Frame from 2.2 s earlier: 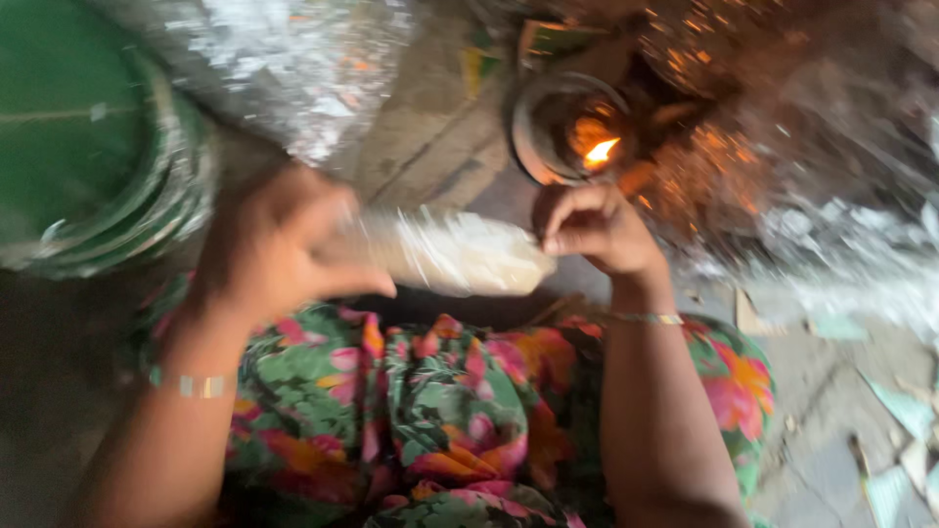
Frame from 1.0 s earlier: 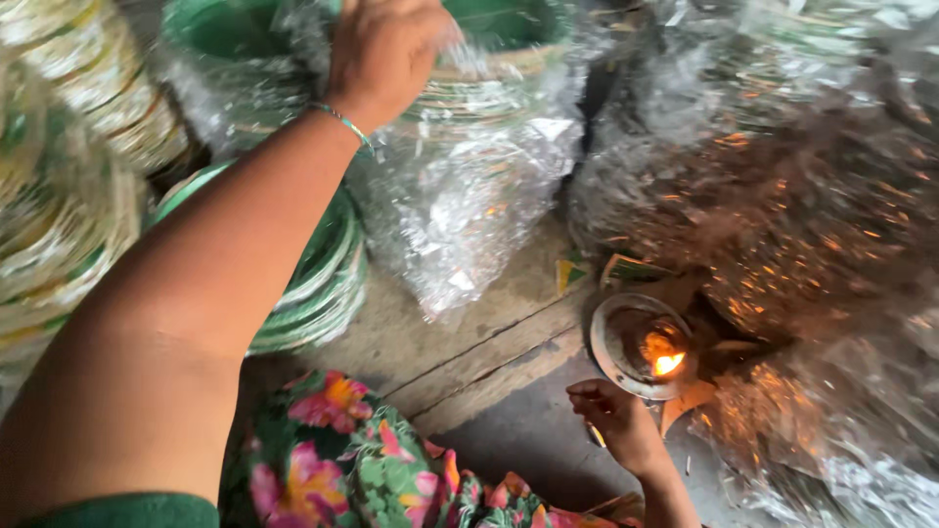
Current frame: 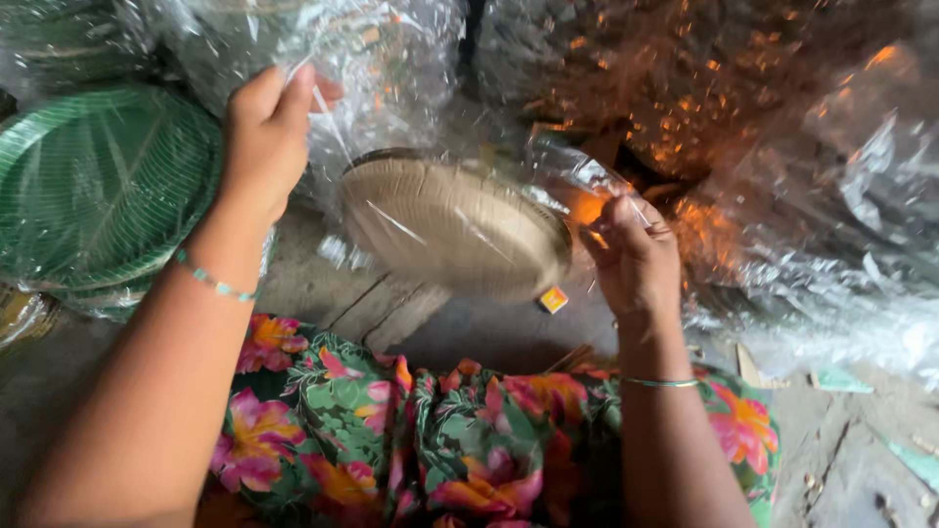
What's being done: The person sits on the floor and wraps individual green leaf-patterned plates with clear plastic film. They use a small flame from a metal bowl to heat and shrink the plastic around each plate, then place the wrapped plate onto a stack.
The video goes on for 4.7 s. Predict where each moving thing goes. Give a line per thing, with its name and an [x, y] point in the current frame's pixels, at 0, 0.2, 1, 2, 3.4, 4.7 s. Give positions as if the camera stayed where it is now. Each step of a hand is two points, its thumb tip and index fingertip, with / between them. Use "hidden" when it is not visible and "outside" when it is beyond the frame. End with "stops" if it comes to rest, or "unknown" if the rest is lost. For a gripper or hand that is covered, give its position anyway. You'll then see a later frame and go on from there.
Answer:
plastic-wrapped green leaf-patterned plate pack: [455, 223] [459, 223] [455, 234] [462, 248] [473, 280] [462, 260]
left hand: [308, 77]/[326, 94] [332, 251]/[342, 255] [398, 269]/[403, 277] [421, 127]/[412, 130] [421, 165]/[421, 190] [411, 234]/[387, 199]
right hand: [626, 209]/[618, 220] [562, 289]/[570, 305] [543, 282]/[536, 280] [569, 198]/[581, 195] [449, 215]/[446, 194] [541, 250]/[545, 241]

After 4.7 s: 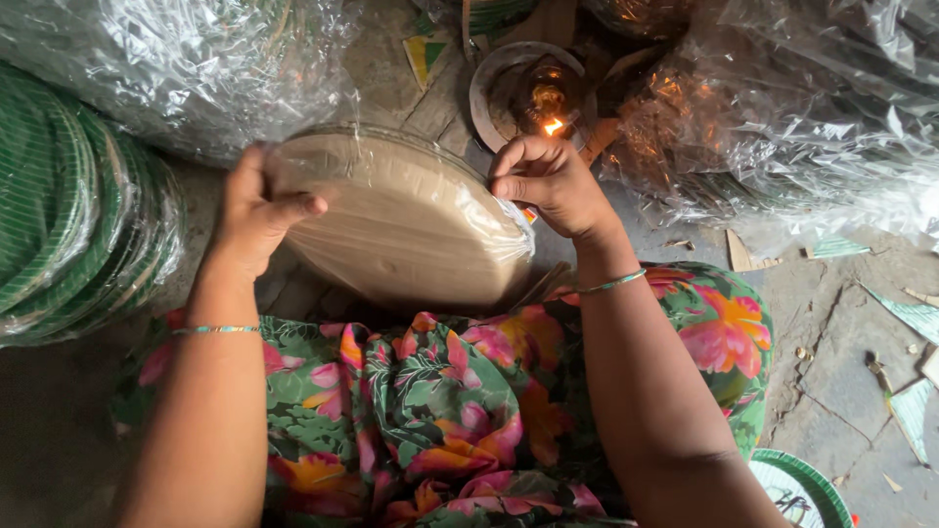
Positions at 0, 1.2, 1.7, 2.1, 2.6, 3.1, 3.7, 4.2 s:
plastic-wrapped green leaf-patterned plate pack: [403, 220] [487, 198] [415, 201] [455, 205] [399, 198] [408, 227] [407, 167] outside
left hand: [329, 200]/[291, 156] [231, 7]/[249, 29] [300, 103]/[296, 109] [371, 127]/[363, 132] [306, 87]/[302, 84] [400, 93]/[395, 90] [345, 155]/[314, 129] [107, 316]/[50, 315]
right hand: [499, 189]/[503, 176] [596, 72]/[584, 55] [516, 112]/[529, 115] [547, 128]/[559, 124] [486, 157]/[492, 145] [459, 145]/[466, 143] [519, 126]/[522, 129] [463, 187]/[455, 175]

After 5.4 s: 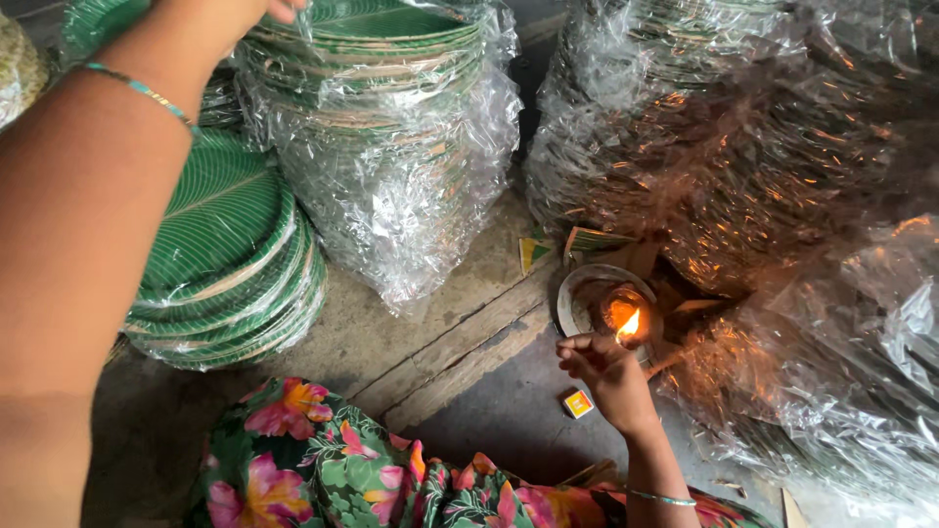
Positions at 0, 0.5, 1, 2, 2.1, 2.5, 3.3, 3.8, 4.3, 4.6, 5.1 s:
plastic-wrapped green leaf-patterned plate pack: hidden hidden [415, 380] [498, 289] [494, 277] [472, 330] [466, 331] [629, 248] [488, 360] [501, 379] [489, 368]
right hand: [567, 354]/[562, 348] [548, 356]/[542, 348] [630, 325]/[616, 301] [672, 257]/[702, 269] [677, 300]/[701, 309] [505, 405]/[561, 378] [567, 405]/[556, 399] [608, 290]/[600, 308] [569, 323]/[579, 329] [595, 341]/[600, 339] [563, 348]/[564, 338]

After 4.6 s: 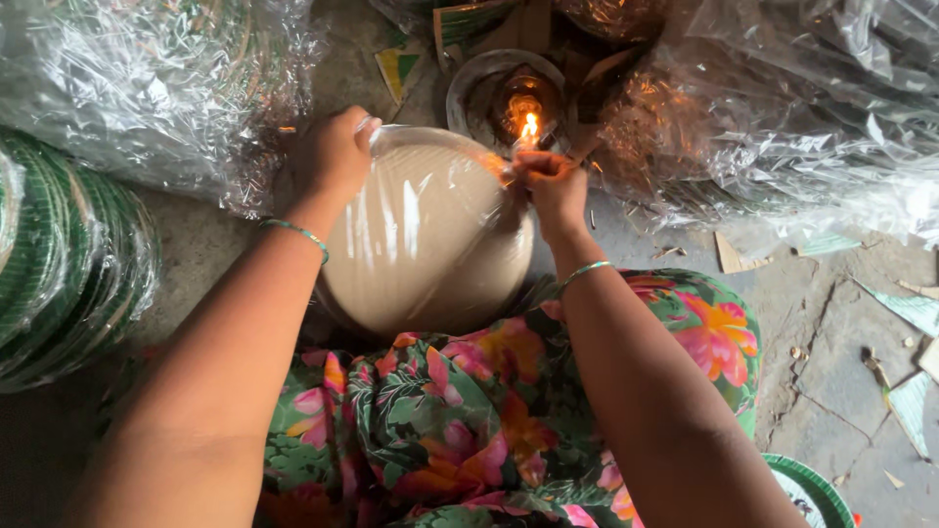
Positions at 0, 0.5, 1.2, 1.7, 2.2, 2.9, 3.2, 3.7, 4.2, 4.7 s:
plastic-wrapped green leaf-patterned plate pack: [425, 232] [400, 231] [412, 253] [418, 227] [373, 242] [370, 200] [372, 199] [374, 200] [375, 204] [508, 172]
left hand: [378, 114]/[367, 120] [332, 106]/[327, 108] [247, 147]/[259, 150] [348, 230]/[314, 212] [287, 215]/[266, 173] [303, 267]/[268, 205] [322, 289]/[326, 293] [303, 261]/[299, 271] [320, 287]/[313, 288] [117, 21]/[136, 39]
right hand: [511, 151]/[515, 146] [474, 176]/[473, 163] [454, 146]/[458, 143] [520, 141]/[517, 153] [456, 202]/[467, 190] [454, 236]/[470, 230] [474, 282]/[488, 272] [491, 295]/[492, 281] [485, 256]/[496, 258] [550, 49]/[530, 47]

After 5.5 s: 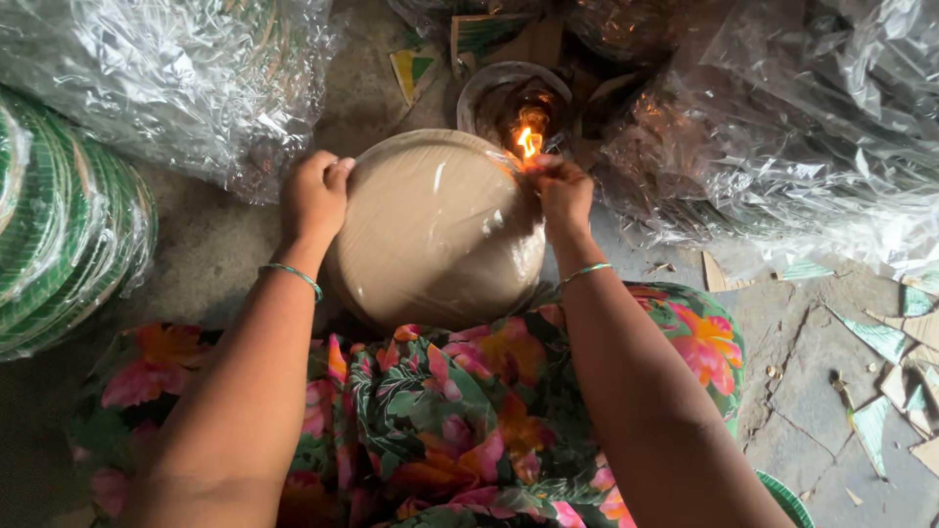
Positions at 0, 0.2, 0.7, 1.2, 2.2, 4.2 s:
plastic-wrapped green leaf-patterned plate pack: [437, 232] [439, 227] [396, 228] [409, 246] [158, 280] outside
left hand: [350, 145]/[339, 156] [360, 144]/[346, 150] [310, 112]/[305, 113] [354, 117]/[344, 117] [169, 373]/[117, 345] unknown
right hand: [526, 155]/[530, 145] [529, 146]/[552, 149] [481, 204]/[474, 173] [471, 156]/[475, 154] [487, 191]/[487, 185] [465, 191]/[498, 105]

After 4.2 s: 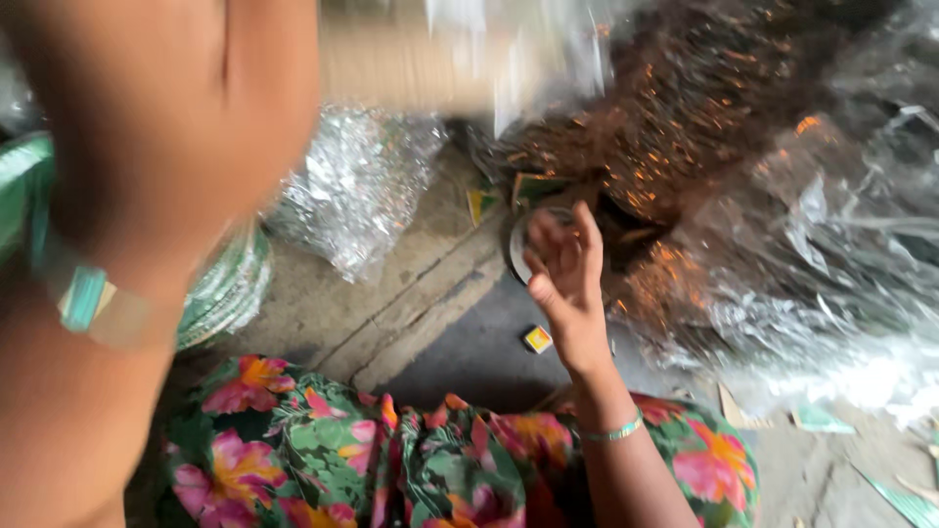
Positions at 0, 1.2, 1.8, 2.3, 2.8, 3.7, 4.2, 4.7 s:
plastic-wrapped green leaf-patterned plate pack: [440, 59] [436, 289] [439, 288] [546, 178] [453, 320] [464, 312] [448, 349] [457, 324]
left hand: [247, 45]/[274, 29] [393, 324]/[359, 310] [362, 313]/[360, 308] [383, 168]/[377, 169] [420, 221]/[416, 220] [433, 212]/[436, 210] [376, 217]/[392, 239] [406, 318]/[383, 292]
right hand: [535, 284]/[565, 230] [475, 335]/[529, 323] [558, 338]/[551, 326] [542, 241]/[534, 267] [531, 270]/[542, 283] [531, 296]/[537, 280] [430, 282]/[434, 264] [565, 278]/[564, 281]

